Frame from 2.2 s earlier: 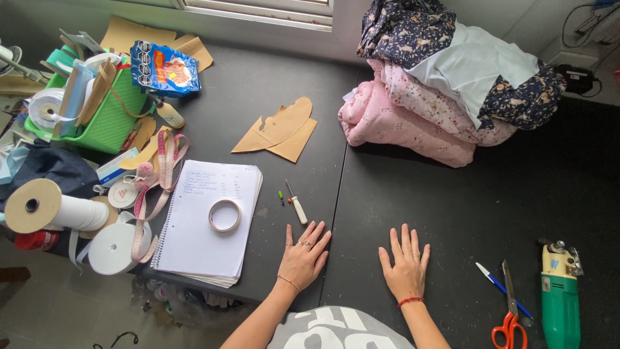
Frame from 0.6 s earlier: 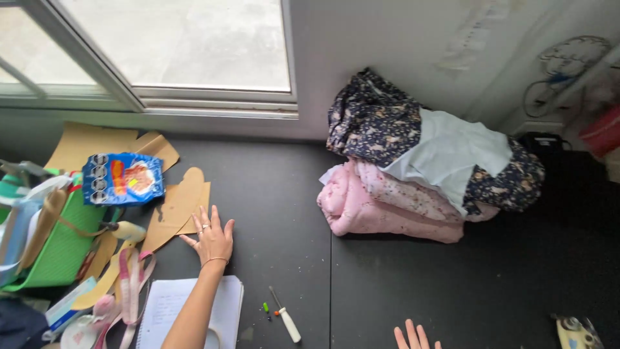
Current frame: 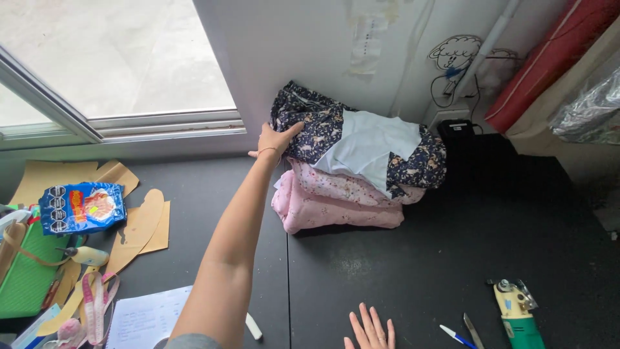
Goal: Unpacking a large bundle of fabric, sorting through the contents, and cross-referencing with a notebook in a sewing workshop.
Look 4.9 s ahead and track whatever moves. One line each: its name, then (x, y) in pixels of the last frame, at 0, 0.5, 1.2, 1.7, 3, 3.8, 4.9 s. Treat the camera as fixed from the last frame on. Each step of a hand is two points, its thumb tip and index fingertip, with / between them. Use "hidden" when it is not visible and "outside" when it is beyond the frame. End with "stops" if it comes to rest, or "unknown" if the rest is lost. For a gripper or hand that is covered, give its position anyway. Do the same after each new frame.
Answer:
navy printed fabric bundle: (356, 142) (331, 268) (330, 347) (334, 343) (326, 338) (327, 334) (332, 333)
left hand: (303, 124)/(271, 122) (277, 293)/(278, 308) outside outside outside outside outside
right hand: (346, 338)/(352, 313) (397, 322)/(413, 315) outside outside/(388, 344) outside/(389, 347) outside outside

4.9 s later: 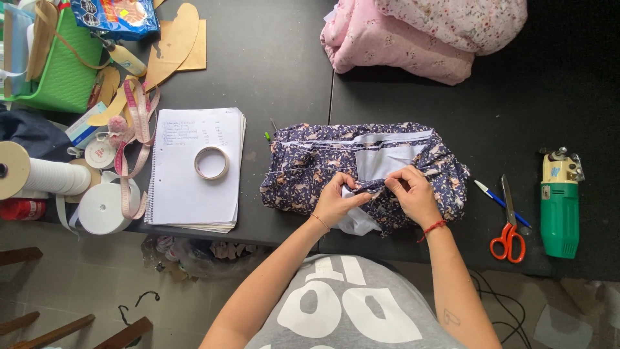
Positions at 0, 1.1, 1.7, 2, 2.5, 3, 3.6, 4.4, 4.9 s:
roll of adhesive tape: (211, 163) (211, 163) (211, 163) (211, 163) (211, 163) (211, 163) (219, 109) (224, 91) (224, 91)
spiral notebook: (197, 168) (197, 168) (197, 168) (197, 168) (197, 168) (197, 168) (197, 168) (203, 168) (182, 176)
left hand: (369, 196)/(352, 187) (354, 185)/(355, 178) (344, 179)/(347, 172) (346, 184)/(346, 178) (347, 194)/(352, 171) (309, 185)/(312, 171) (223, 120)/(221, 122) (170, 212)/(143, 207) (132, 221)/(126, 228)
right hand: (384, 179)/(386, 180) (388, 179)/(391, 177) (396, 178)/(404, 161) (396, 178)/(403, 161) (396, 180)/(401, 164) (392, 182)/(394, 167) (390, 179)/(393, 164) stops

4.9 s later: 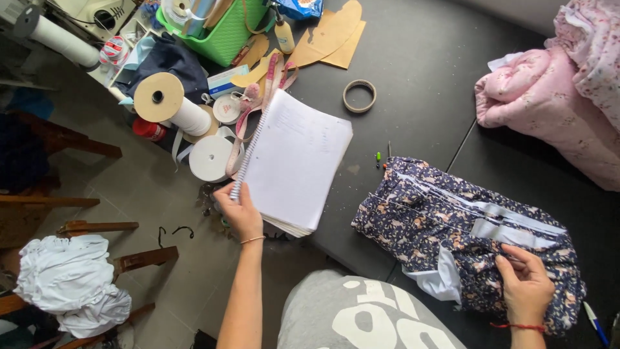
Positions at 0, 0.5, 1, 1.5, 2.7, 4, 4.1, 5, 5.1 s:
navy printed fabric bundle: (470, 238) (472, 235) (458, 227) stops
spiral notebook: (294, 162) (295, 176) (303, 174) stops
left hand: (242, 186)/(234, 189) (307, 222)/(313, 213) (402, 236)/(412, 206) (440, 246)/(444, 211) (434, 248)/(441, 213) (262, 232)/(259, 230) (262, 232)/(257, 229) (272, 219)/(263, 198) (271, 223)/(262, 200)
right hand: (499, 256)/(505, 246) (501, 256)/(508, 246) (481, 241)/(500, 227) (462, 238)/(480, 224) (464, 235)/(480, 224) (308, 239)/(305, 209) stops

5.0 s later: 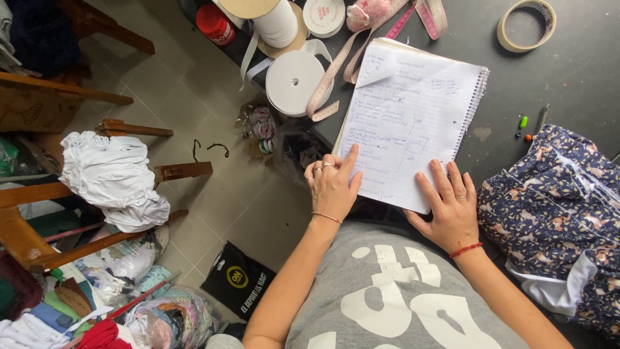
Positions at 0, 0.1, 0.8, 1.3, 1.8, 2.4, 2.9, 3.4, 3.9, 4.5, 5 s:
left hand: (359, 174)/(356, 148) (357, 179)/(353, 151) (356, 193)/(348, 158) (356, 192)/(349, 158) (358, 194)/(349, 160) (362, 192)/(345, 156) (365, 192)/(364, 161) (365, 194)/(356, 162) (357, 190)/(343, 159) (359, 187)/(342, 155) (360, 196)/(343, 163)

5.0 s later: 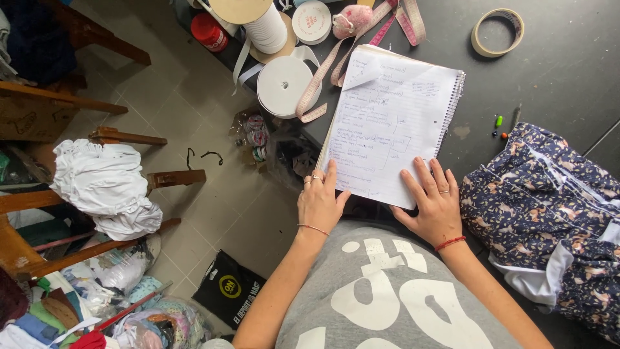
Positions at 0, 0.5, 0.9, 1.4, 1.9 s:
left hand: (347, 195)/(331, 163) (356, 192)/(352, 160) (359, 190)/(355, 160) (359, 191)/(358, 162) (369, 200)/(362, 162)

